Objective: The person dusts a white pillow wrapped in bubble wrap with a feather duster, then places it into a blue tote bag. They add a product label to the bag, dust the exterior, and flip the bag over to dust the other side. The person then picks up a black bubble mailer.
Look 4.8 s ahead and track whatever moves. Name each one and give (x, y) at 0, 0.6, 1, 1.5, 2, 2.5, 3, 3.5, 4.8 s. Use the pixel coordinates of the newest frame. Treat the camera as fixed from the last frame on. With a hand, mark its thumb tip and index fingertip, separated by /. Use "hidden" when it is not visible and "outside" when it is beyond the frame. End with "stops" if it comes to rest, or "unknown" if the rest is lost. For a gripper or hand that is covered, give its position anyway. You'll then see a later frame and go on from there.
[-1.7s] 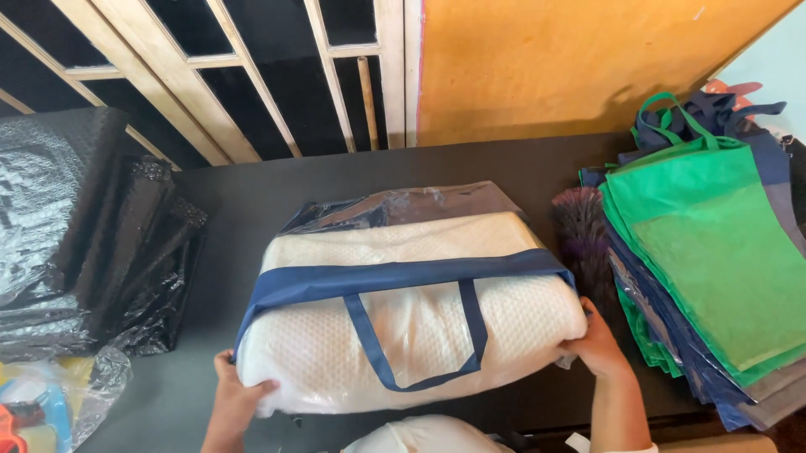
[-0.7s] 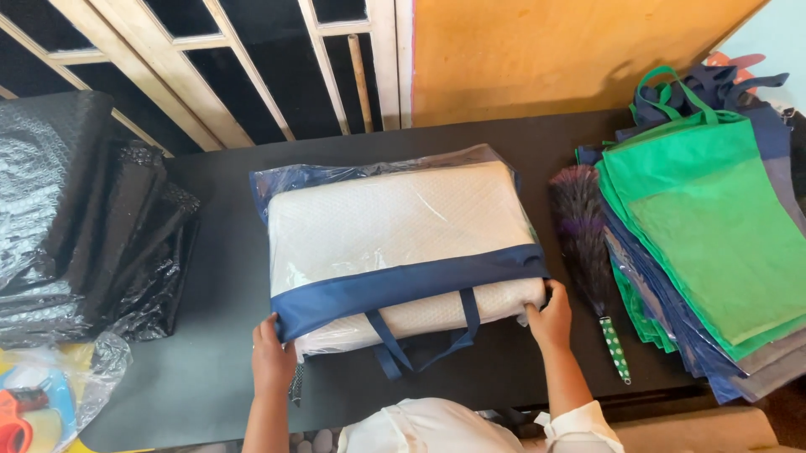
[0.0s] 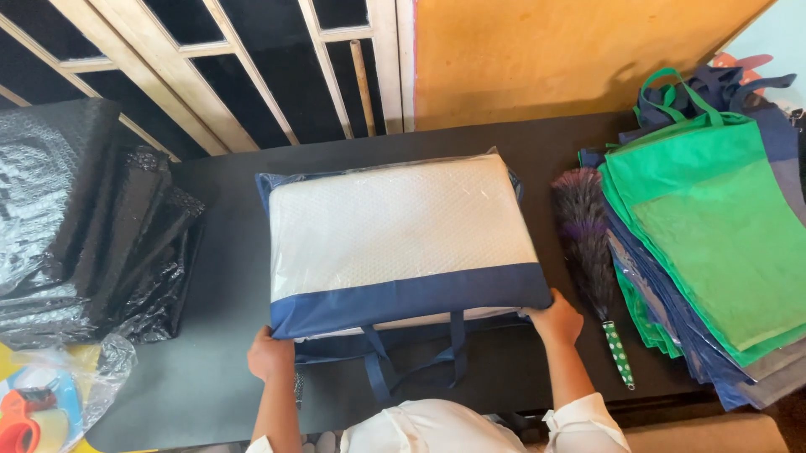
blue tote bag with clear window: (403, 257) (398, 256) (400, 260) (376, 268) (344, 280) (237, 263) stops
clear plastic packet of labels: (66, 388) (66, 388) (66, 388) (66, 388) (66, 388) (66, 388) (60, 402) (44, 411) (65, 406)
left hand: (280, 342)/(283, 341) (250, 362)/(250, 339) (272, 362)/(264, 350) (230, 386)/(232, 368) (208, 403)/(210, 385) (129, 364)/(103, 364) (133, 396)/(130, 392) (93, 444)/(71, 421) (73, 442)/(54, 423)
right hand: (522, 310)/(539, 299) (557, 314)/(549, 290) (543, 331)/(559, 315) (541, 333)/(541, 334) (398, 319)/(415, 274) (343, 318)/(343, 287) (174, 375)/(154, 381) (107, 418)/(96, 417) (106, 407)/(112, 405)

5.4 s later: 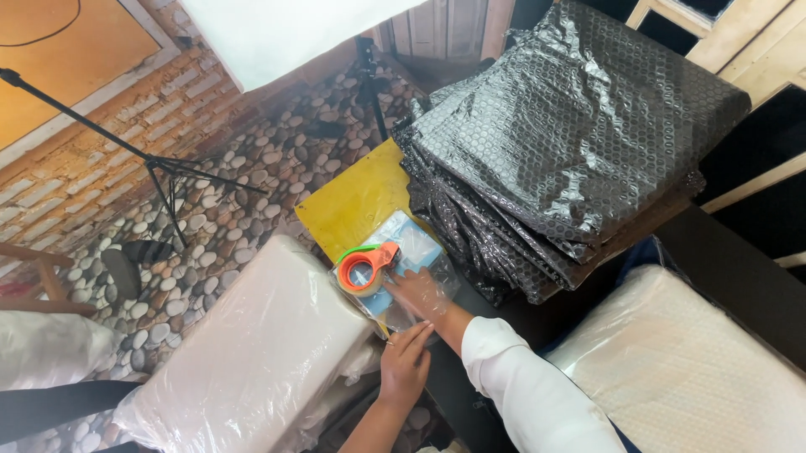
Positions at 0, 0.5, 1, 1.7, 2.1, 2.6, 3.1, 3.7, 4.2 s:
blue and white product label card: hidden hidden hidden hidden (412, 291) (421, 300) (444, 321) (461, 334) (473, 353)
clear plastic packet of labels: (403, 274) (403, 274) (399, 278) (405, 286) (417, 302) (424, 306) stops
left hand: (420, 343)/(431, 325) (421, 345)/(431, 329) (422, 337)/(433, 324) (435, 381)/(445, 371) (433, 385)/(445, 383) (416, 362)/(407, 345) (405, 337)/(384, 332) (413, 346)/(386, 334) (416, 350)/(387, 332)
right hand: (400, 291)/(385, 281) (403, 289)/(378, 274) (410, 269)/(379, 254) (408, 268)/(382, 257) (416, 308)/(397, 292) (425, 321)/(406, 314) (438, 340)/(433, 333) (470, 364)/(476, 346) (484, 380)/(486, 378)

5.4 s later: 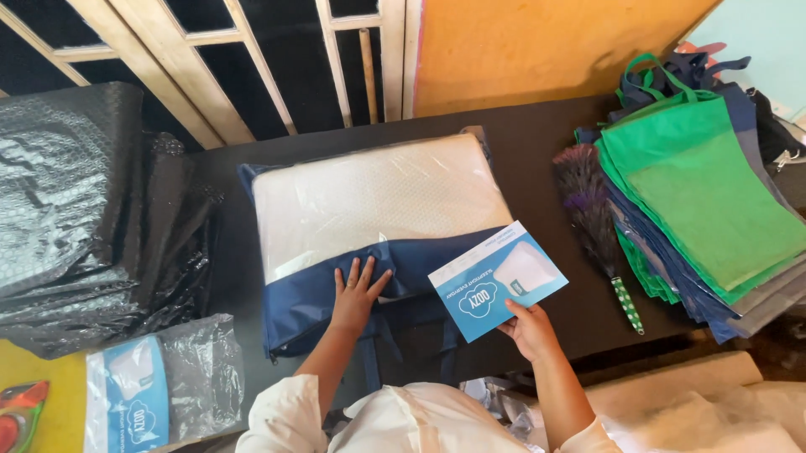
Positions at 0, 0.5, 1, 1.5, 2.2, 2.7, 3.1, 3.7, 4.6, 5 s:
blue tote bag with clear window: (384, 239) (394, 245) (400, 254) (391, 261) (393, 252) (394, 243) stops
blue and white product label card: (497, 281) (522, 320) (418, 344) (395, 240) (391, 224) (391, 212) (387, 201) stops
left hand: (370, 300)/(390, 274) (378, 278)/(386, 277) (391, 321)/(418, 293) (409, 385)/(437, 380) (410, 387)/(428, 373) (400, 359)/(407, 336) (379, 332)/(372, 311) (273, 331)/(265, 328) (267, 340)/(265, 339) (263, 333)/(259, 331)
right hand: (505, 298)/(508, 299) (524, 340)/(521, 338) (429, 349)/(426, 345) (404, 287)/(404, 284) (391, 281)/(398, 256) (391, 257)/(391, 236) (390, 283)/(391, 259) (342, 327)/(336, 327) (280, 354)/(293, 359) (377, 328)/(389, 339)

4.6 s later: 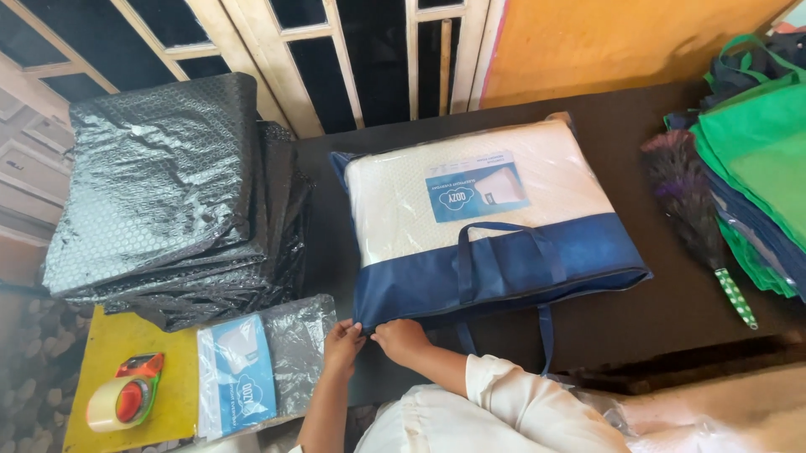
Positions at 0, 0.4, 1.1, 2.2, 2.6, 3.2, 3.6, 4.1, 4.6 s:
blue tote bag with clear window: (485, 226) (489, 224) (502, 228) (492, 223) (492, 223) (492, 223) (492, 223) (491, 218) (479, 250)
clear plastic packet of labels: (264, 365) (264, 365) (264, 365) (276, 367) (250, 376) (240, 383) stops
feather duster with green handle: (690, 214) (690, 214) (690, 214) (690, 214) (690, 214) (690, 214) (688, 216) (689, 174) (412, 263)
left hand: (357, 323)/(354, 322) (351, 317)/(346, 315) (346, 323)/(340, 318) (257, 405)/(269, 415) (229, 418)/(224, 428) (339, 322)/(309, 312) (500, 302)/(481, 284) (427, 293)/(403, 318) (422, 340)/(423, 357)
right hand: (374, 336)/(385, 341) (470, 312)/(481, 325) (678, 275)/(674, 283) (524, 310)/(515, 307) (513, 320)/(508, 316) (686, 278)/(709, 270) (706, 293)/(739, 281) (710, 256)/(721, 250) (532, 266)/(513, 257)

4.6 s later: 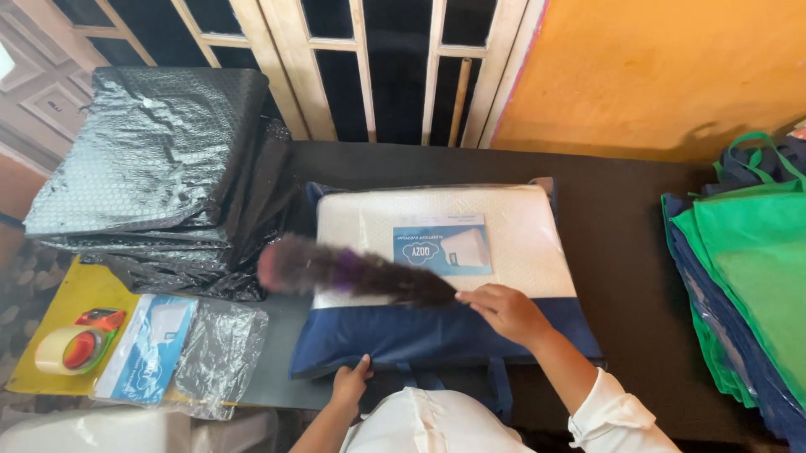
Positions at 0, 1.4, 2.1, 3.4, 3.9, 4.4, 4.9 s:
blue tote bag with clear window: (441, 279) (423, 293) stops
feather duster with green handle: (371, 277) (353, 302) (413, 321) (444, 275) (524, 239) (588, 269) (541, 307)
left hand: (366, 353)/(364, 370) (361, 329)/(306, 315) (377, 333)/(329, 292) (380, 333)/(338, 292) stops
right hand: (477, 306)/(461, 293) (451, 292)/(440, 285) (513, 321)/(500, 314) (536, 319)/(526, 308) (567, 303)/(563, 292) (624, 345)/(621, 334) (603, 362)/(595, 351)

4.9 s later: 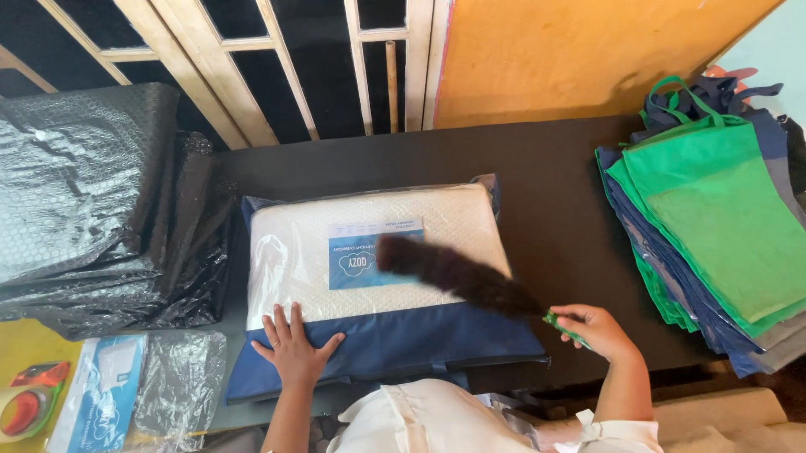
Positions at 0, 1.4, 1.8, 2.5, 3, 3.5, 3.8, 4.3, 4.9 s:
blue tote bag with clear window: (380, 287) (383, 286) (410, 287) (395, 243) (403, 257) stops
white pillow: (378, 267) (380, 267) (396, 237) hidden hidden hidden hidden hidden hidden
blue and white product label card: (371, 254) (379, 254) (386, 235) hidden hidden hidden hidden hidden hidden
feather duster with green handle: (469, 282) (559, 245) (559, 245) (559, 245) (566, 253) (492, 193) (149, 374) (44, 270) (117, 225)
left hand: (342, 334)/(295, 302) (268, 344)/(249, 340) (165, 343)/(193, 324) (301, 300)/(265, 289) (298, 318)/(268, 310) (297, 318)/(266, 311) (301, 336)/(266, 318) (305, 343)/(265, 316) (322, 344)/(267, 311)
right hand: (559, 320)/(551, 310) (525, 312)/(523, 302) (649, 285)/(600, 260) (513, 282)/(531, 267) (568, 309)/(591, 303) (554, 289)/(565, 275) (456, 315)/(444, 302) (437, 273)/(430, 256) (431, 261)/(429, 247)

